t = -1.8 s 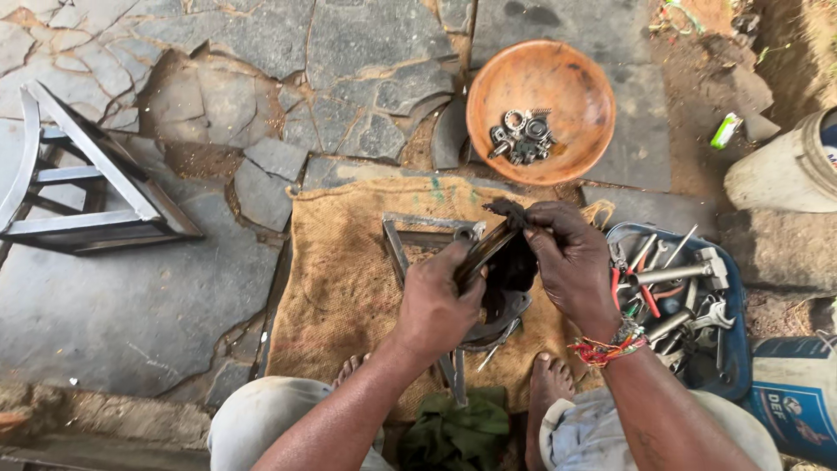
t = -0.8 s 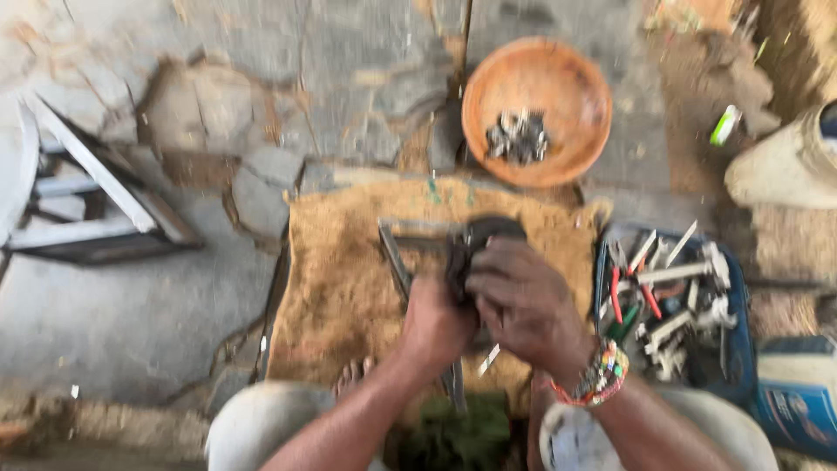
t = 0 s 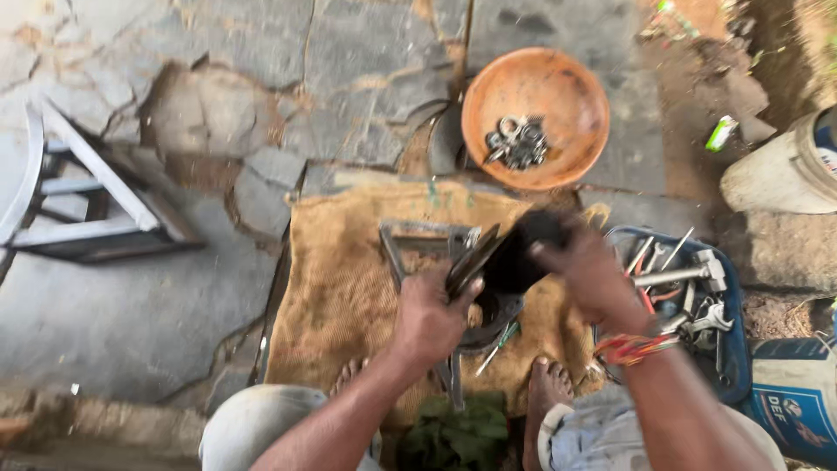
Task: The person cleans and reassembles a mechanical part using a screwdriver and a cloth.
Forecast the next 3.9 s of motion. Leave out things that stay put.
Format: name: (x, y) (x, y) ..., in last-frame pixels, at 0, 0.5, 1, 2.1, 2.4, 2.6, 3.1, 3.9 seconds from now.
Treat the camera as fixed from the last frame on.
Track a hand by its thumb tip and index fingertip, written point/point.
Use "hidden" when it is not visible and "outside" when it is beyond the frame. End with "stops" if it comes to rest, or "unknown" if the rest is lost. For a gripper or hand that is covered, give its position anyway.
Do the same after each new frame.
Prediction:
dark metal pulley wheel: (473, 259) (458, 240) (478, 269) (470, 262) (473, 265) (476, 269) (478, 295) (465, 294)
black cloth rag: (527, 249) (591, 188) (502, 231) (518, 224) (541, 216) (551, 212) (488, 230) (493, 238)
left hand: (475, 285)/(470, 272) (459, 263)/(457, 253) (467, 297)/(470, 283) (469, 294)/(472, 284) (475, 293)/(473, 285) (479, 289)/(477, 269) (484, 296)/(480, 271) (488, 316)/(494, 293)
right hand: (543, 247)/(561, 218) (607, 192)/(614, 176) (523, 247)/(523, 228) (521, 242)/(512, 217) (537, 240)/(535, 191) (531, 242)/(533, 200) (520, 257)/(504, 227) (494, 305)/(495, 284)

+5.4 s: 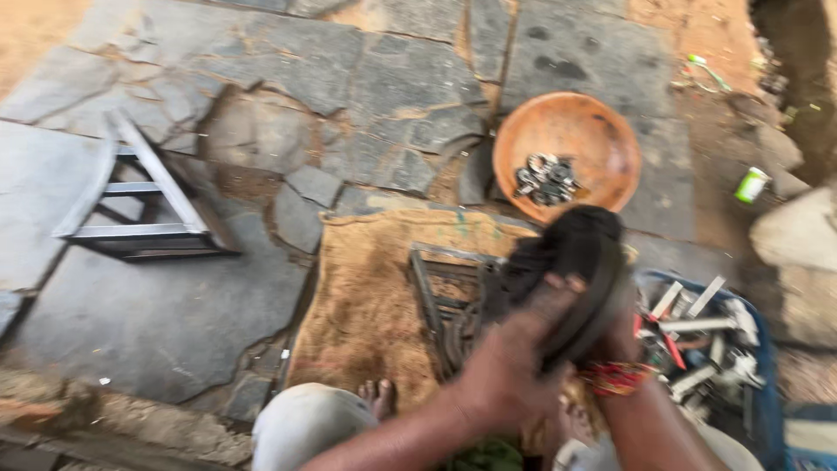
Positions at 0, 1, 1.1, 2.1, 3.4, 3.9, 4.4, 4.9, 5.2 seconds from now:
dark metal pulley wheel: (586, 304) (525, 304) (540, 301) (496, 235) (492, 283) (557, 353) (563, 363) (550, 346) (563, 350)
black cloth rag: (556, 249) (543, 255) (562, 255) (657, 283) (618, 351) stops
green-handled screwdriver: (526, 359) (526, 359) (526, 359) (526, 359) (624, 265) hidden hidden hidden hidden
left hand: (566, 357)/(571, 283) (534, 334)/(534, 313) (534, 330)/(534, 311) (493, 250)/(486, 234) (481, 310)/(483, 280) (536, 396)/(557, 352) (550, 403)/(570, 359) (553, 381)/(567, 344) (557, 381)/(573, 348)
right hand: (606, 250)/(575, 236) (552, 263)/(566, 268) (582, 232)/(573, 234) (713, 262)/(720, 268) (620, 277)/(620, 274) (776, 309)/(766, 282) (768, 344)/(759, 323) (743, 347)/(752, 320) (710, 327)/(705, 310)

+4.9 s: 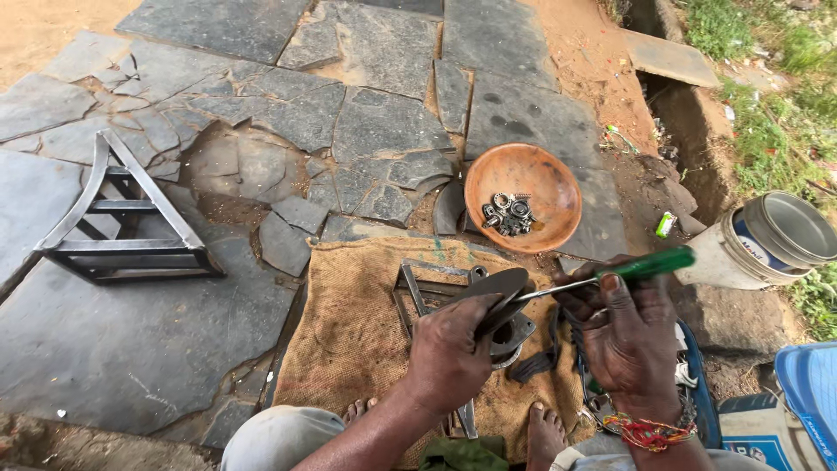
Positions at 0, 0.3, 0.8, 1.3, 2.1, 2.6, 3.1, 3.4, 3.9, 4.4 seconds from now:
dark metal pulley wheel: (489, 301) (498, 303) (509, 319) (530, 334) (507, 307) (513, 302) (510, 306) (509, 306) (510, 304) (510, 319)
green-handled screwdriver: (605, 275) (586, 285) (587, 287) (605, 269) (607, 283) (606, 299) (611, 295) (603, 293) (577, 296) (551, 304)
left hand: (493, 327)/(500, 297) (496, 328)/(505, 300) (507, 340)/(512, 316) (516, 360)/(529, 316) (501, 342)/(511, 303) (519, 338)/(521, 299) (512, 334)/(516, 300) (511, 334)/(516, 301) (516, 332)/(514, 308) (504, 334)/(512, 306)
right hand: (604, 280)/(606, 263) (587, 276)/(584, 267) (596, 274)/(589, 276) (630, 254)/(603, 261) (620, 273)/(609, 256) (594, 293)/(587, 278) (607, 276)/(601, 264) (616, 265)/(605, 254) (569, 292)/(564, 286) (561, 290)/(560, 286)

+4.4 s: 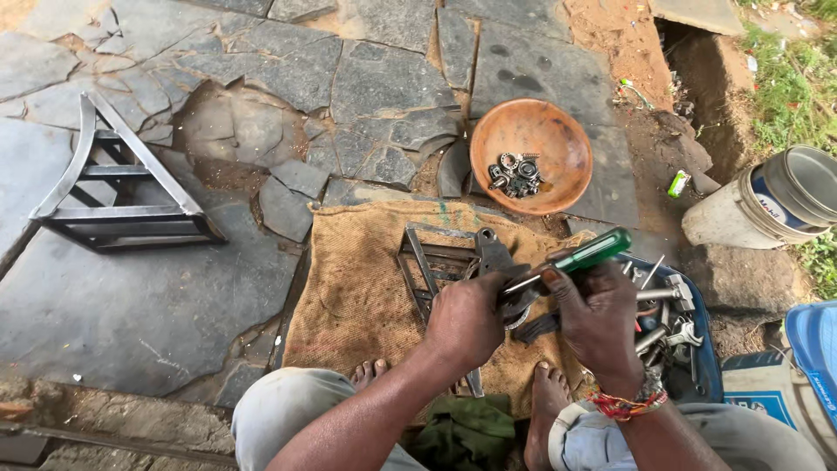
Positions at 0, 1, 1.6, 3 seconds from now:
dark metal pulley wheel: (515, 289) (523, 278) (536, 276) (516, 266)
green-handled screwdriver: (565, 264) (608, 246) (653, 212) (612, 242)
left hand: (509, 304)/(518, 276) (522, 303)/(525, 280) (527, 317)/(534, 271) (525, 297)/(526, 261)
right hand: (568, 261)/(567, 256) (612, 243)/(603, 240) (676, 213)/(664, 205) (594, 256)/(587, 240)

